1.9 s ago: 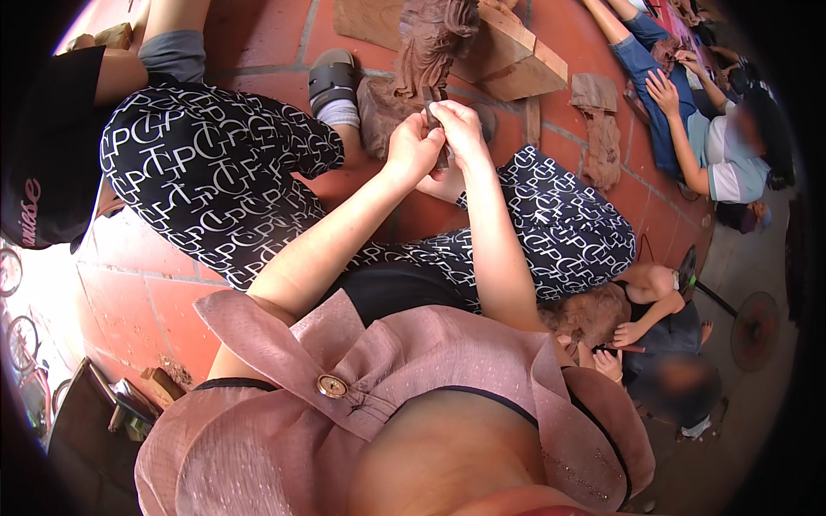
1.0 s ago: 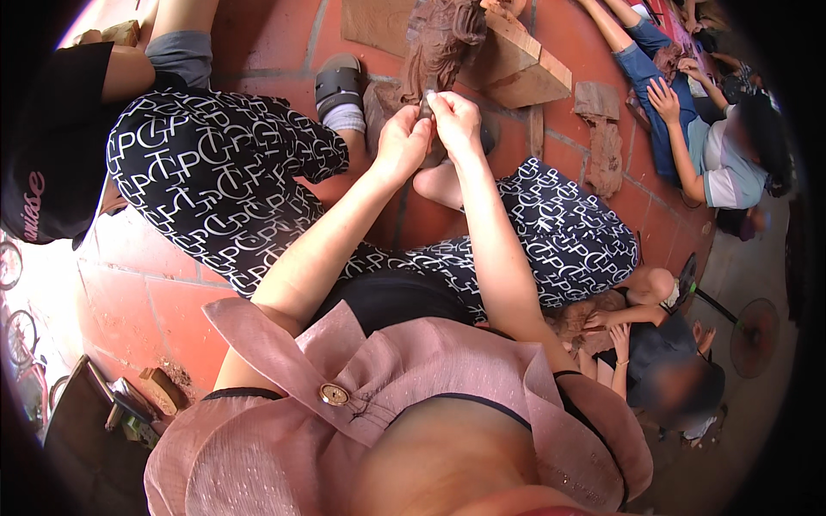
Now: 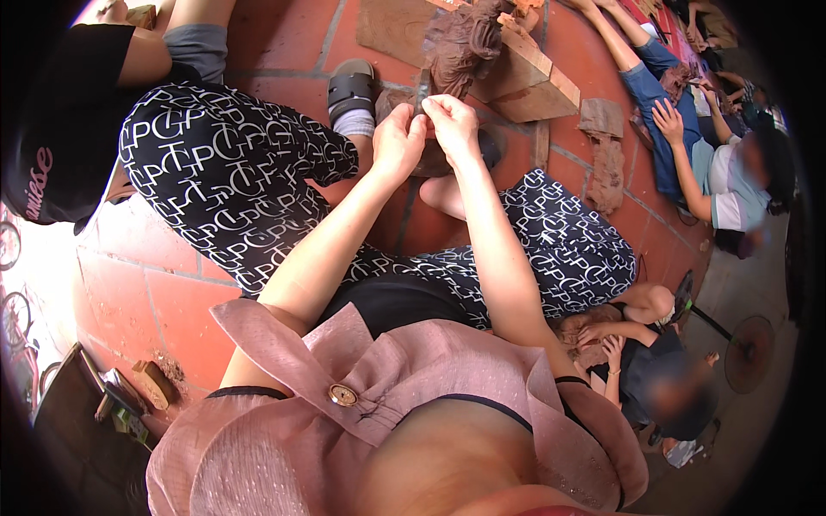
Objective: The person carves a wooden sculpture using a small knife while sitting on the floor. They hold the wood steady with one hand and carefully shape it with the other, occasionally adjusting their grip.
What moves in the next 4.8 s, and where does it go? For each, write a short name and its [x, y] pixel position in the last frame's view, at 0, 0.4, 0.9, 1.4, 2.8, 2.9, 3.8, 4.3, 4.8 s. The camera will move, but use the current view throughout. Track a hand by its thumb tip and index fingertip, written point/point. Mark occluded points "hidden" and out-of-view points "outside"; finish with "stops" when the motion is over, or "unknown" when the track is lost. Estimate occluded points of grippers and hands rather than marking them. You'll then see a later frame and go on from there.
small flat carving knife: [422, 103] [421, 106] [421, 110] [420, 110] [418, 112] [420, 126] [426, 128] [423, 123] [421, 124]
left hand: [419, 118]/[416, 122] [420, 116]/[411, 120] [420, 121]/[409, 126] [423, 121]/[410, 126] [422, 120]/[413, 126] [427, 135]/[422, 143] [430, 121]/[429, 133] [427, 123]/[424, 134] [425, 125]/[422, 136]
right hand: [424, 104]/[420, 106] [425, 100]/[420, 104] [424, 104]/[420, 106] [423, 105]/[418, 109] [423, 108]/[419, 113] [426, 121]/[422, 125] [433, 117]/[424, 102] stops

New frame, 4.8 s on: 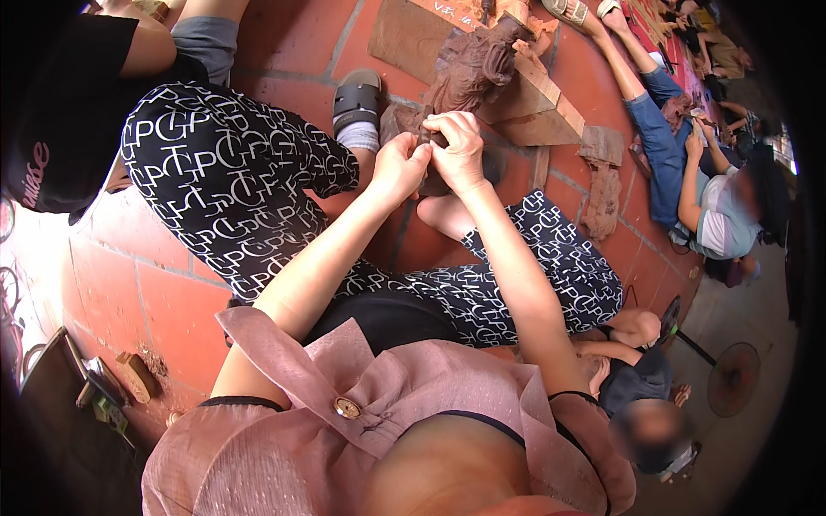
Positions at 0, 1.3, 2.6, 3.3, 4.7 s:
small flat carving knife: [426, 142] [435, 131] [418, 125] [427, 131] [431, 153]
left hand: [430, 144]/[425, 154] [429, 140]/[423, 142] [417, 132]/[412, 140] [422, 132]/[421, 139] [435, 150]/[434, 153]

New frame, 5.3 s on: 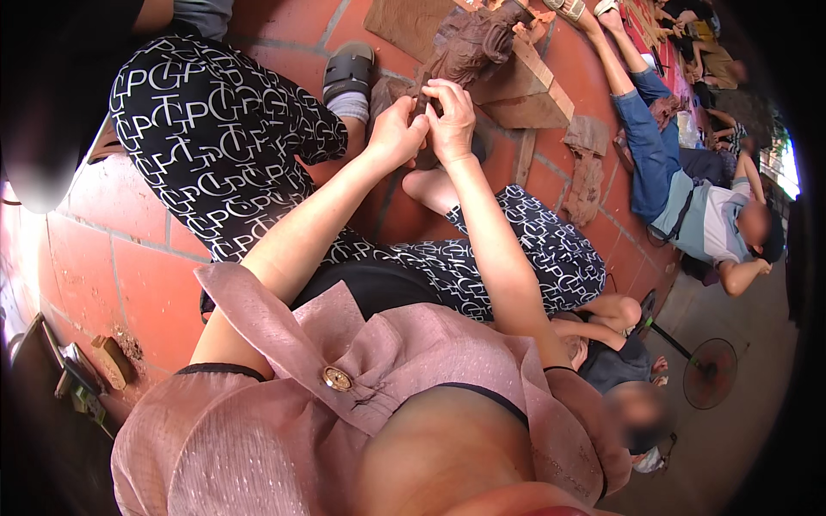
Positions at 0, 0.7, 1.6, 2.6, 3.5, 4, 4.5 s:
small flat carving knife: [421, 107] [425, 99] [509, 141] [488, 115] [485, 84] [478, 88] [446, 159]
left hand: [427, 116]/[423, 117] [423, 111]/[416, 101] [424, 129]/[420, 89] [427, 152]/[429, 127] [428, 151]/[430, 127] [427, 149]/[427, 128] [429, 111]/[436, 122]
right hand: [429, 106]/[430, 91] [428, 103]/[433, 87] [484, 110]/[480, 109] [458, 102]/[466, 99] [453, 85]/[456, 80] [446, 90]/[449, 84] [435, 145]/[438, 132]

